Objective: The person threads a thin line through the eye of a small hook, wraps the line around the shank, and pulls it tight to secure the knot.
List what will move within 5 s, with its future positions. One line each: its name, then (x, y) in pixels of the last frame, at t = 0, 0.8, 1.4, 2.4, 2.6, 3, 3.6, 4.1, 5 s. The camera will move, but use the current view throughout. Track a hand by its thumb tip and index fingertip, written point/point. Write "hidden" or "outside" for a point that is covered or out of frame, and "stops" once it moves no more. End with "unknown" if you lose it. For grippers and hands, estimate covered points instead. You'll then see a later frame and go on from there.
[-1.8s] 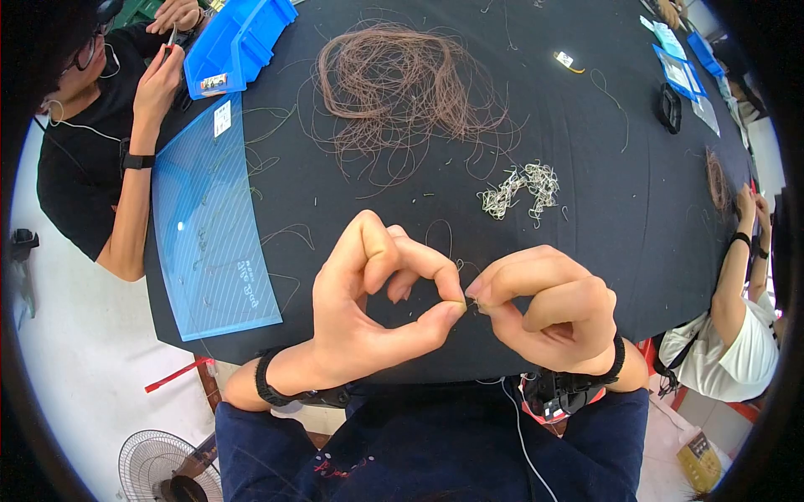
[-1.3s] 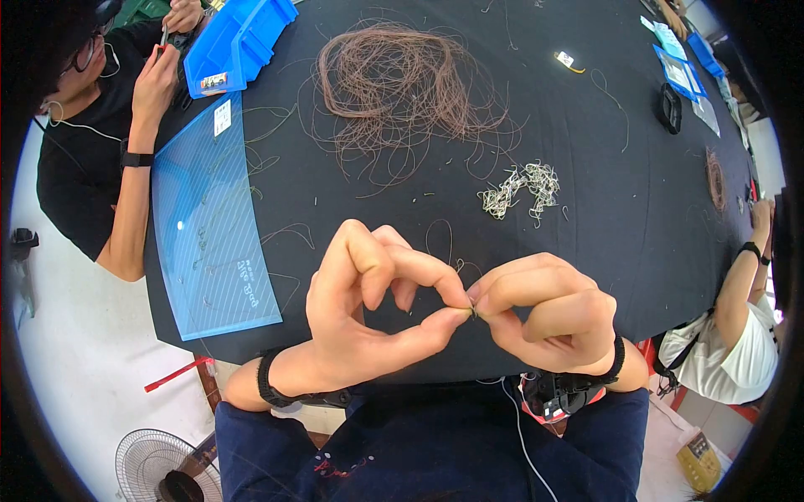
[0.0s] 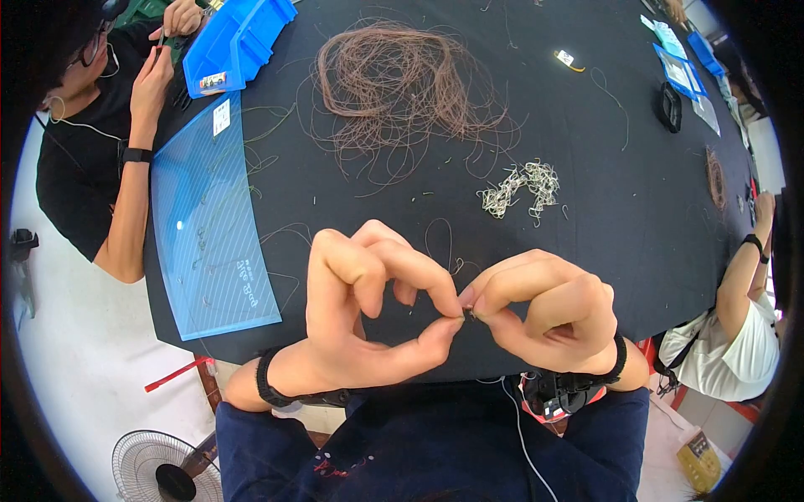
small metal fishing hook: (466, 315) (463, 313) (460, 311) (460, 310) (458, 308) stops
left hand: (446, 314)/(382, 294) (440, 307)/(386, 285) (438, 306)/(387, 279) (437, 308)/(387, 276) (438, 304)/(385, 276) (437, 302)/(385, 271) (437, 302)/(389, 273) (441, 305)/(392, 276) (436, 300)/(390, 273)
right hand: (477, 310)/(519, 319) (466, 312)/(512, 318) (473, 303)/(517, 329) (467, 306)/(511, 320) (465, 309)/(506, 317) (474, 310)/(508, 314) (474, 305)/(518, 327) (468, 309)/(501, 317) (472, 305)/(533, 332)

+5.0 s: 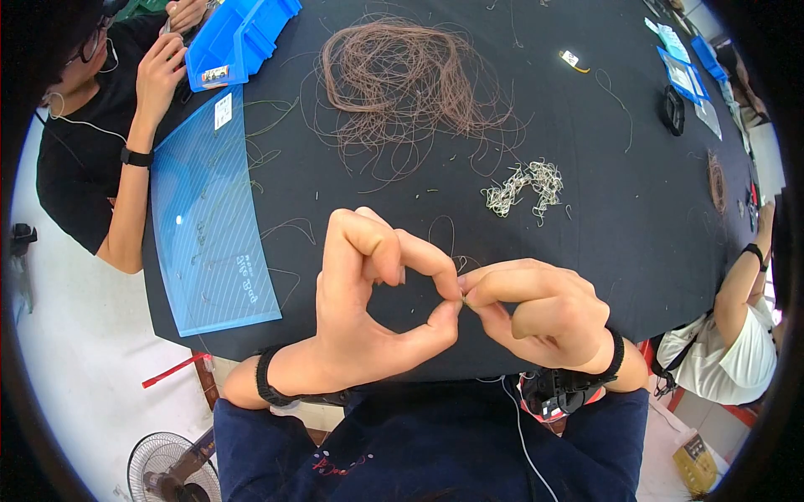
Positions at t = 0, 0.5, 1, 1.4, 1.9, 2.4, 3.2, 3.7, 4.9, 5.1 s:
small metal fishing hook: (462, 300) (465, 304) (461, 299) (461, 301) (461, 297) (459, 298) (459, 295) (457, 291) (471, 282) (467, 287)
thin brown line: (466, 301) (469, 304) (466, 299) (466, 301) (466, 299) (469, 303) (468, 296) (466, 289) (481, 283) (479, 288)
left hand: (441, 299)/(397, 270) (445, 303)/(395, 276) (440, 297)/(393, 272) (441, 299)/(395, 275) (437, 294)/(390, 268) (437, 295)/(388, 267) (438, 297)/(389, 266) (435, 291)/(387, 257) (456, 297)/(412, 247) (457, 296)/(408, 244)
right hand: (477, 303)/(537, 331) (475, 307)/(513, 306) (478, 304)/(522, 326) (472, 310)/(499, 313) (475, 309)/(498, 311) (479, 305)/(503, 304) (471, 304)/(485, 299) (466, 298)/(472, 274) (485, 281)/(485, 274) (482, 288)/(484, 279)

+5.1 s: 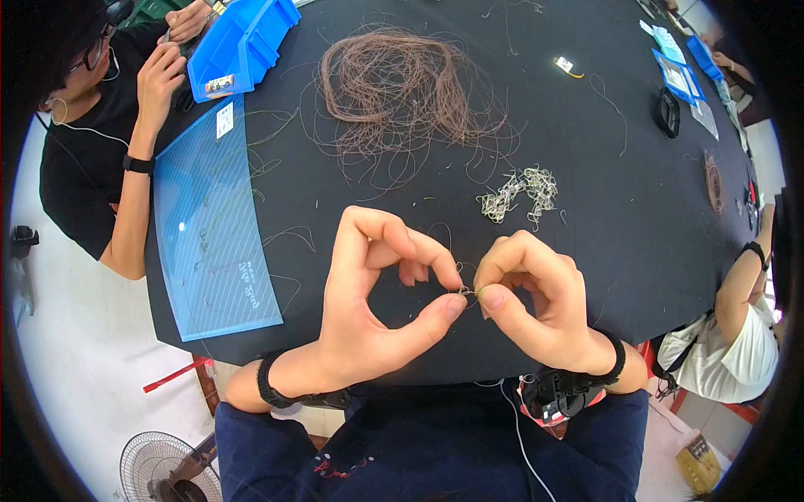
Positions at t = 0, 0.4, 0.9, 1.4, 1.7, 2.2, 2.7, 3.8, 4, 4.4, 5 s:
small metal fishing hook: (465, 291) (466, 296) (466, 302) (467, 304) (466, 302) (466, 301) (470, 306) (467, 305) (461, 302) (468, 307) (473, 310)
thin brown line: (476, 292) (473, 294) (470, 303) (469, 305) (470, 303) (475, 301) (474, 305) (473, 305) (469, 298) (470, 305) (477, 310)
left hand: (456, 300)/(408, 251) (451, 298)/(399, 259) (452, 304)/(400, 268) (452, 305)/(400, 271) (452, 302)/(404, 269) (452, 302)/(401, 276) (454, 309)/(390, 290) (448, 303)/(394, 290) (439, 310)/(380, 305) (450, 311)/(417, 312) (453, 310)/(389, 335)
right hand: (479, 293)/(481, 284) (478, 288)/(483, 277) (482, 339)/(493, 318) (483, 337)/(497, 318) (481, 331)/(495, 313) (479, 303)/(516, 301) (476, 304)/(518, 312) (481, 303)/(523, 305) (478, 297)/(518, 302) (476, 301)/(512, 313) (480, 306)/(520, 320)

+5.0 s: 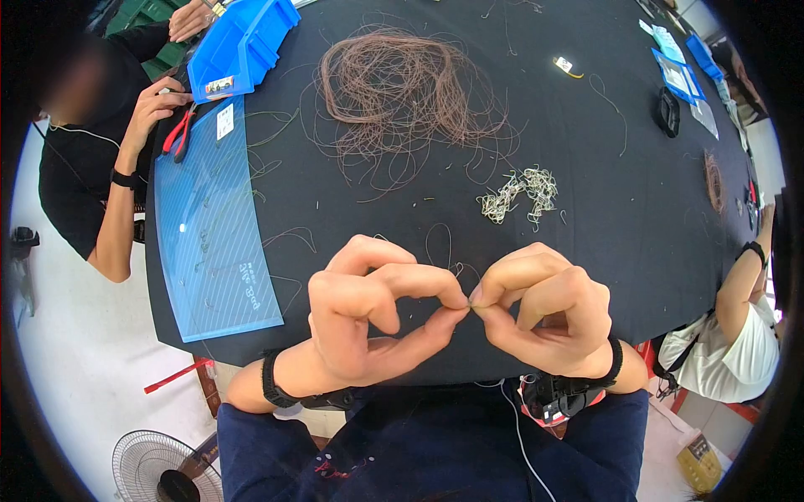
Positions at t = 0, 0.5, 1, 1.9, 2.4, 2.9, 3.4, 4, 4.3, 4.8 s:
left hand: (450, 307)/(385, 330) (448, 302)/(385, 297) (448, 298)/(384, 298) (449, 298)/(389, 284) (445, 303)/(401, 297) (450, 299)/(388, 283) (447, 299)/(392, 283) (451, 298)/(398, 286) unknown
right hand: (478, 303)/(517, 316) (487, 302)/(532, 304) (486, 306)/(522, 311) (481, 304)/(521, 310) (475, 299)/(511, 311) (475, 298)/(514, 302) (472, 312)/(501, 310) (477, 311)/(500, 307) (473, 308)/(502, 310) (470, 309)/(505, 316)

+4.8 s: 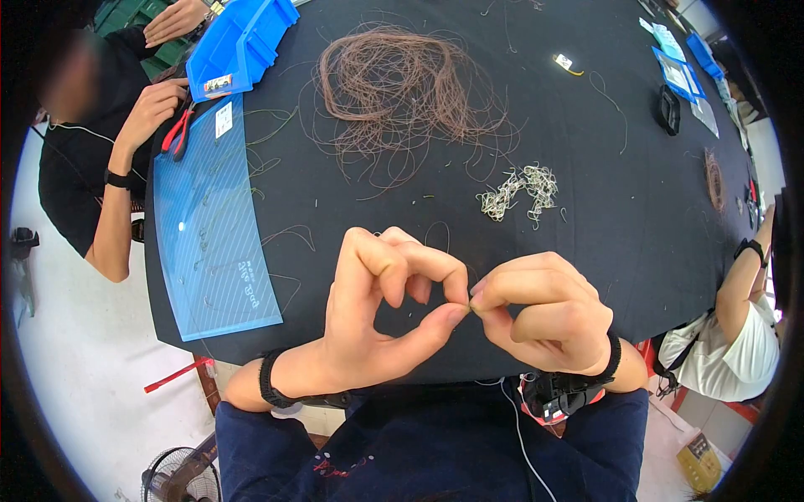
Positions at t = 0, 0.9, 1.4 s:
thin brown line: (472, 304) (474, 304) (488, 295)
right hand: (473, 309)/(509, 316) (482, 310)/(508, 314) (504, 297)/(533, 295)

